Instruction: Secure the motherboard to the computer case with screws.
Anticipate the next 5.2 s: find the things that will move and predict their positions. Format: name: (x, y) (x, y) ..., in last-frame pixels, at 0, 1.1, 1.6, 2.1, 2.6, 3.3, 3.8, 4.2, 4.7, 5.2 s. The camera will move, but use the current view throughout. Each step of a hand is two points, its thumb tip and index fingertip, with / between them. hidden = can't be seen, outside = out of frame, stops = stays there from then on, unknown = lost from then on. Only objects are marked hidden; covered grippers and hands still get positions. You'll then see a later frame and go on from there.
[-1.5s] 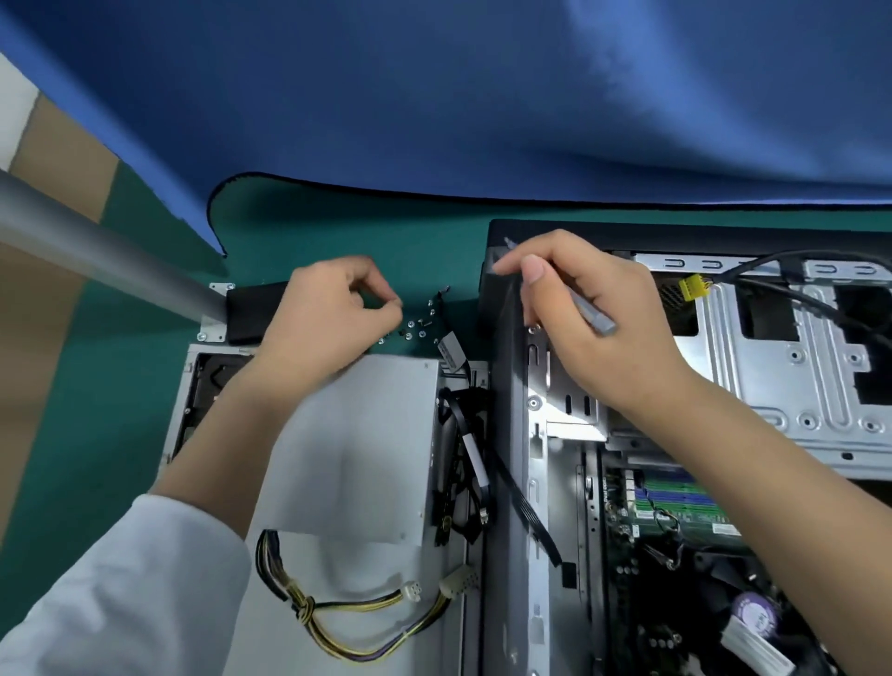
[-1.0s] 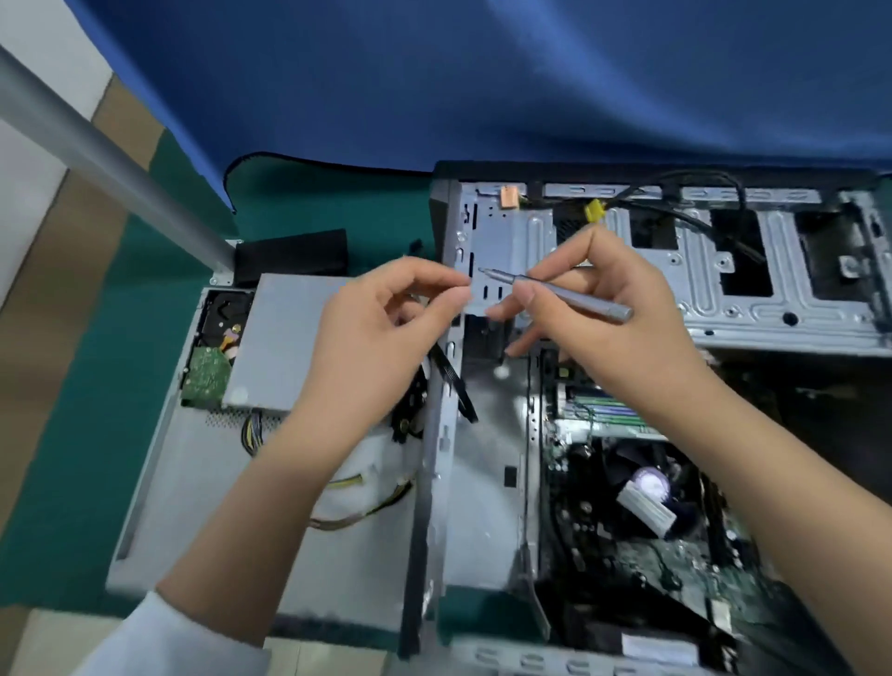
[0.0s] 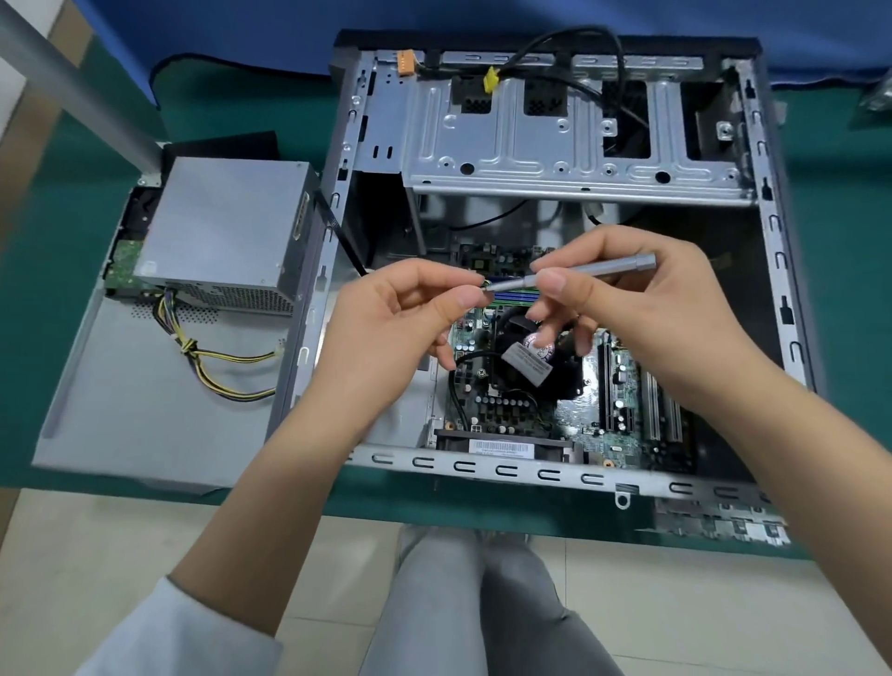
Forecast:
silver precision screwdriver: (571, 273) (633, 252) (675, 255) (675, 260) (511, 343) (461, 405) (456, 407) (457, 407) (449, 400) hidden
small silver screw: (484, 289) (535, 267) (573, 265) (567, 270) (467, 384) hidden hidden hidden hidden hidden
black fan cable with white label: (525, 362) (524, 363) (563, 424) (578, 427) (567, 428) stops
left hand: (483, 294)/(485, 284) (469, 344)/(474, 316) (536, 411)/(534, 397) (552, 412)/(544, 344) (422, 324)/(360, 334) (412, 303)/(356, 320) stops
right hand: (540, 279)/(534, 279) (610, 259)/(596, 251) (645, 258)/(634, 251) (647, 261)/(635, 255) (483, 369)/(492, 353) (455, 411)/(435, 402) (447, 413)/(429, 402) (443, 413)/(425, 402) (430, 409)/(442, 395) (438, 397)/(439, 378)

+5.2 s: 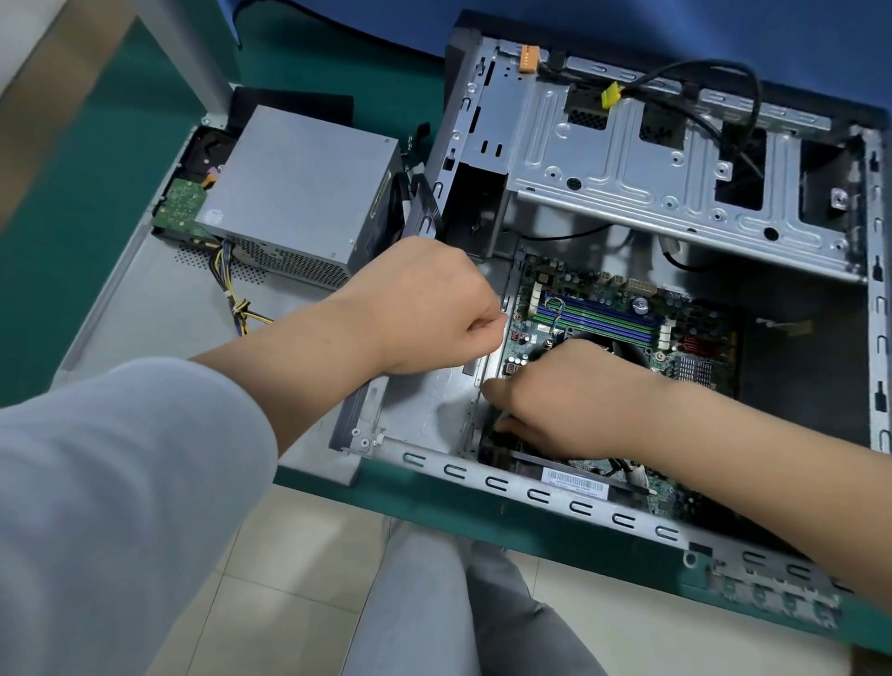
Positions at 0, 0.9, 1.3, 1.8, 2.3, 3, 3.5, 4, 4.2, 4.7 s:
right hand: (495, 410)/(496, 390) (502, 402)/(513, 398) (501, 401)/(515, 398) (515, 402)/(488, 380) (542, 396)/(492, 389) (549, 403)/(502, 394) (509, 403)/(533, 418) (526, 420)/(535, 428) (507, 418)/(529, 423) (508, 398)/(543, 422)

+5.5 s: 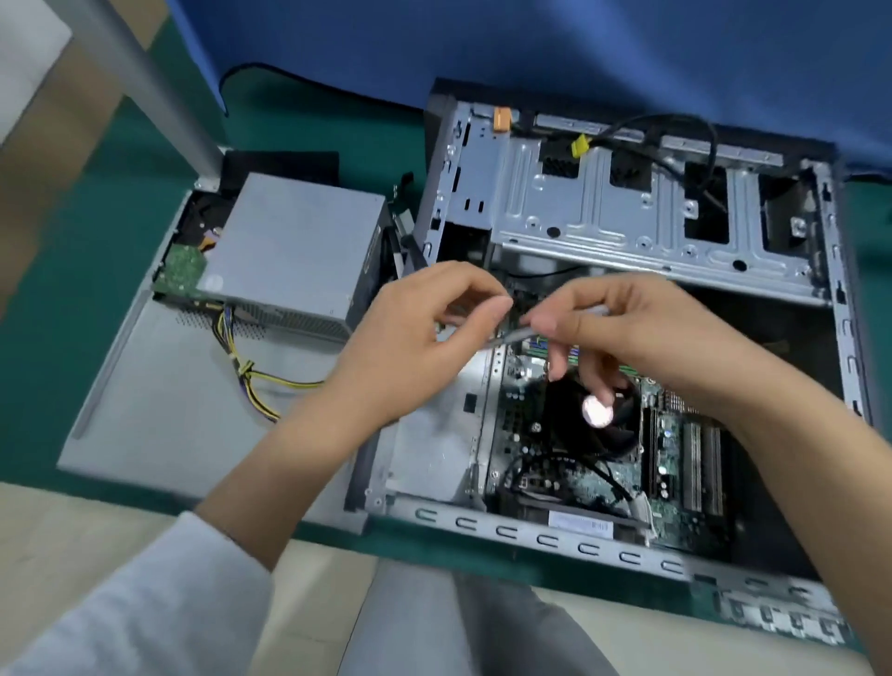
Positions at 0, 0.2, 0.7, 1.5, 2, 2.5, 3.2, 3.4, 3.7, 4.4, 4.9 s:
silver precision screwdriver: (527, 332) (506, 214) (437, 63) (461, 78) (461, 78) (465, 81) (675, 214) (770, 290) (844, 344) (840, 376) (832, 377)
small silver screw: hidden hidden hidden hidden hidden hidden (567, 230) (648, 294) (726, 339) (721, 358) (728, 368)
left hand: (500, 298)/(505, 305) (445, 208)/(457, 217) (386, 77)/(393, 98) (343, 200)/(348, 194) (350, 210)/(350, 205) (353, 160)/(346, 161) (558, 239)/(562, 232) (638, 302)/(654, 297) (730, 341)/(721, 337) (712, 362)/(721, 354) (686, 370)/(657, 324)
right hand: (531, 322)/(528, 336) (524, 191)/(514, 218) (424, 50)/(426, 59) (419, 74)/(423, 93) (417, 71)/(423, 96) (443, 56)/(418, 85) (670, 199)/(665, 214) (775, 280)/(752, 290) (838, 336)/(819, 340) (833, 378)/(814, 372) (813, 377)/(807, 377)

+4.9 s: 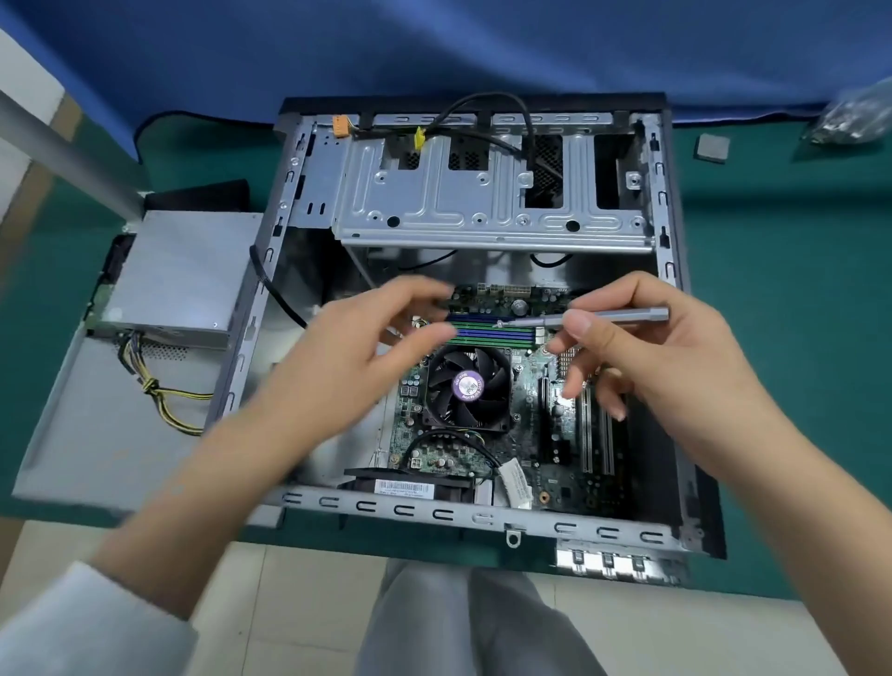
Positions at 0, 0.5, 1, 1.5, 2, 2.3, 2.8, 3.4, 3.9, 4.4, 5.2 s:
silver precision screwdriver: (588, 318) (562, 417) hidden hidden hidden hidden hidden hidden hidden hidden hidden
left hand: (455, 331)/(457, 292) (342, 369)/(277, 375) (338, 366)/(278, 382) (344, 361)/(282, 374) (339, 361)/(279, 373) (341, 367)/(282, 375) (335, 368)/(276, 375) (338, 364)/(276, 375) (339, 365)/(280, 373) (343, 367)/(282, 374) (333, 375)/(282, 372)
right hand: (567, 321)/(574, 321) (547, 426)/(551, 422) (561, 471)/(565, 467) (569, 476)/(566, 478) (540, 471)/(550, 465) (584, 448)/(529, 448) (580, 456)/(539, 444) (579, 458)/(560, 458) (573, 457)/(536, 456) (568, 463)/(572, 467) (578, 459)/(537, 450)

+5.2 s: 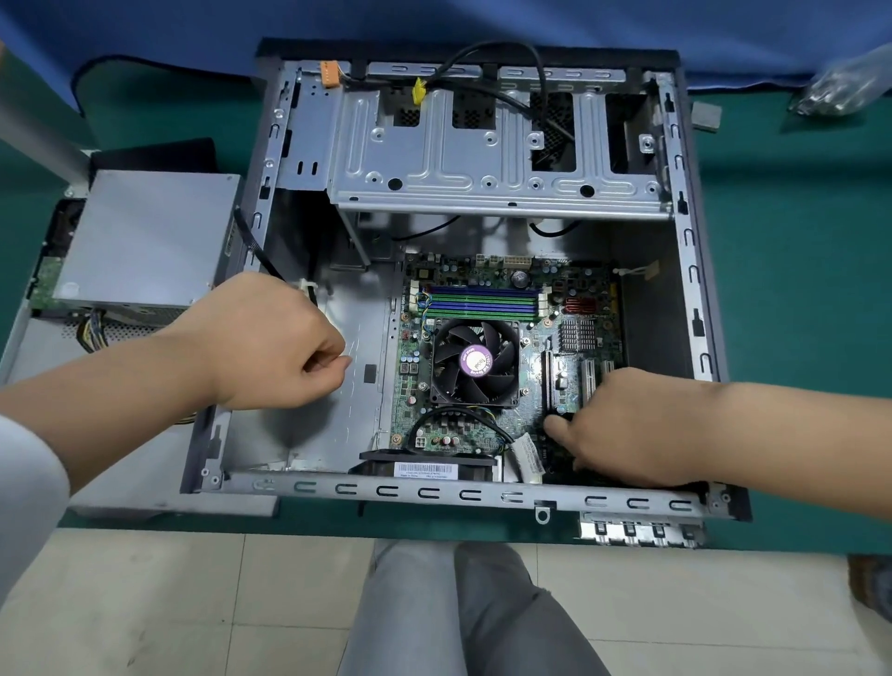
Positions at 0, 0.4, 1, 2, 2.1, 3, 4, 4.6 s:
right hand: (591, 431)/(547, 424) (581, 441)/(581, 442) (565, 446)/(596, 449) unknown

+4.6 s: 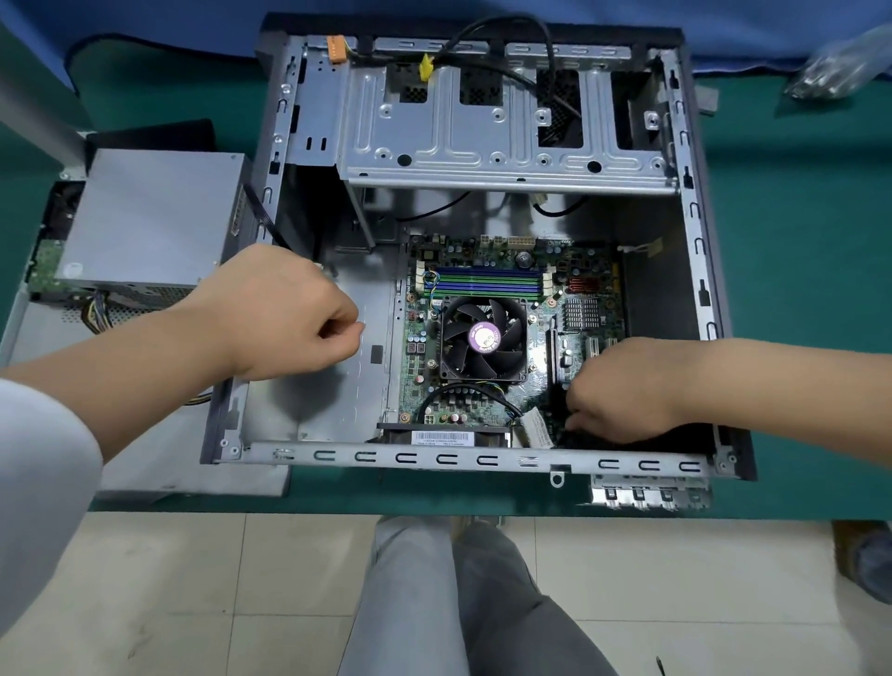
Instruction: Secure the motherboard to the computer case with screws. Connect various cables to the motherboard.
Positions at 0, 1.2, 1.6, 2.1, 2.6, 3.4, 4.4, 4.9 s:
silver precision screwdriver: hidden outside (180, 313) (202, 331) (179, 338) hidden (74, 355) (74, 355)
flat black SATA cable with white tag: (258, 209) (243, 201) (281, 213) (288, 217) (264, 178) (225, 96) outside (364, 131)
left hand: (346, 318)/(295, 322) (110, 251)/(130, 273) (190, 332)/(187, 324) (205, 346)/(209, 321) (197, 330)/(224, 309) outside outside/(222, 97) (271, 168)/(274, 220)
right hand: (560, 421)/(600, 415) (173, 197)/(233, 204) (239, 215)/(280, 224) (243, 222)/(275, 236) (232, 170)/(247, 208) (201, 127)/(165, 155) unknown

